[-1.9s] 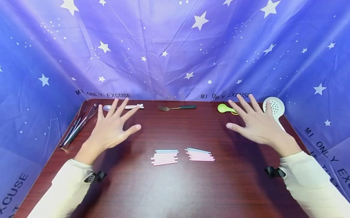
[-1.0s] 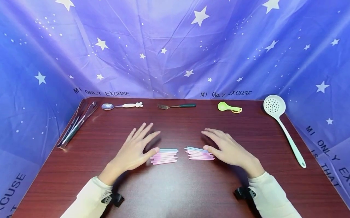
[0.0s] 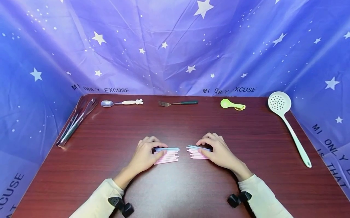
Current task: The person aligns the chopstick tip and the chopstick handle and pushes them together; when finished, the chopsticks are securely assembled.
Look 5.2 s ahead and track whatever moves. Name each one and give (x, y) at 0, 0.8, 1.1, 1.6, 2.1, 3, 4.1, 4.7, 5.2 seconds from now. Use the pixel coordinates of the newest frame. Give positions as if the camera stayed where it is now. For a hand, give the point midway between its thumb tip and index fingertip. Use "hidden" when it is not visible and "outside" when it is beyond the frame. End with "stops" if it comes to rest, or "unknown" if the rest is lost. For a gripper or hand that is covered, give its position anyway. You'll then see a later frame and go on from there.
blue chopstick handle: (168, 148) (167, 149) (167, 148) (167, 145) (170, 149) (171, 150) (169, 152) (170, 151) (155, 134)
blue chopstick tip: (199, 148) (200, 148) (200, 148) (199, 146) (196, 148) (194, 149) (192, 150) (194, 149) (179, 133)
left hand: (169, 150) (168, 151) (168, 150) (169, 146) (173, 150) (174, 151) (174, 153) (173, 152) (154, 135)
right hand: (200, 149) (201, 149) (201, 149) (200, 147) (196, 150) (195, 150) (192, 154) (193, 151) (201, 143)

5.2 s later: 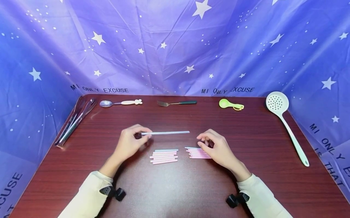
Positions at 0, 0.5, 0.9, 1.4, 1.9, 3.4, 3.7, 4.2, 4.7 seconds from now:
blue chopstick handle: (154, 133) (135, 123) (135, 122) (133, 122) (136, 121) stops
blue chopstick tip: (178, 132) (156, 117) (153, 116) stops
left hand: (153, 135) (134, 123) (133, 123) (132, 123) (150, 127) (169, 152) (169, 152) (169, 149) (171, 150)
right hand: (200, 143) (200, 149) stops

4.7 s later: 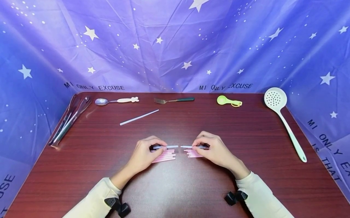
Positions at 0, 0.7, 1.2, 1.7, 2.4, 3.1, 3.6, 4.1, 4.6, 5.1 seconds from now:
right hand: (196, 149) (195, 150) (194, 150) (193, 149) stops

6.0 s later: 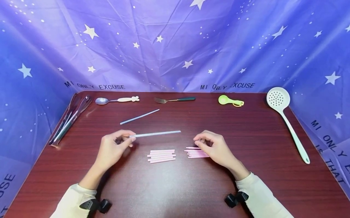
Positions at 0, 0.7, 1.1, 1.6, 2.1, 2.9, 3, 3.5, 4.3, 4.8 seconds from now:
blue chopstick handle: (144, 135) (133, 123) stops
blue chopstick tip: (169, 133) (150, 116) stops
left hand: (136, 137) (124, 127) (124, 127) (125, 126) (128, 126) (164, 151) (164, 152) (165, 153) (164, 149) (169, 149)
right hand: (197, 143) (198, 148) (197, 150) (198, 150) (198, 150) (198, 150) (198, 150) (199, 150) (198, 148) (196, 148)

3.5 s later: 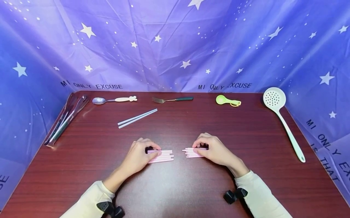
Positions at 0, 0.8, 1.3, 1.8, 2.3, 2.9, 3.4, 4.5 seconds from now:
pink chopstick handle: (161, 151) (159, 147) (164, 146) (166, 147) (167, 148) (167, 149) (167, 151) (168, 154)
left hand: (163, 152) (162, 149) (167, 149) (168, 149) (169, 150) (170, 151) (172, 153) (174, 157)
right hand: (197, 150) (196, 148) (194, 148) (193, 149) (192, 150) (190, 151) (188, 153) (187, 158)

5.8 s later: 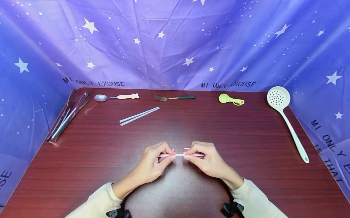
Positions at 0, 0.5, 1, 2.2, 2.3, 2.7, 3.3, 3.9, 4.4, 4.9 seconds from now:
pink chopstick handle: (171, 156) (171, 155) (166, 151) (132, 128) stops
pink chopstick tip: (192, 155) (193, 155) (194, 149) (153, 119) (153, 119) (152, 116) stops
left hand: (178, 158) (178, 158) (161, 154) (129, 131) (129, 130) (129, 129) (129, 129) (129, 128) (161, 146) (164, 153)
right hand: (187, 159) (187, 159) (192, 154) (203, 150) stops

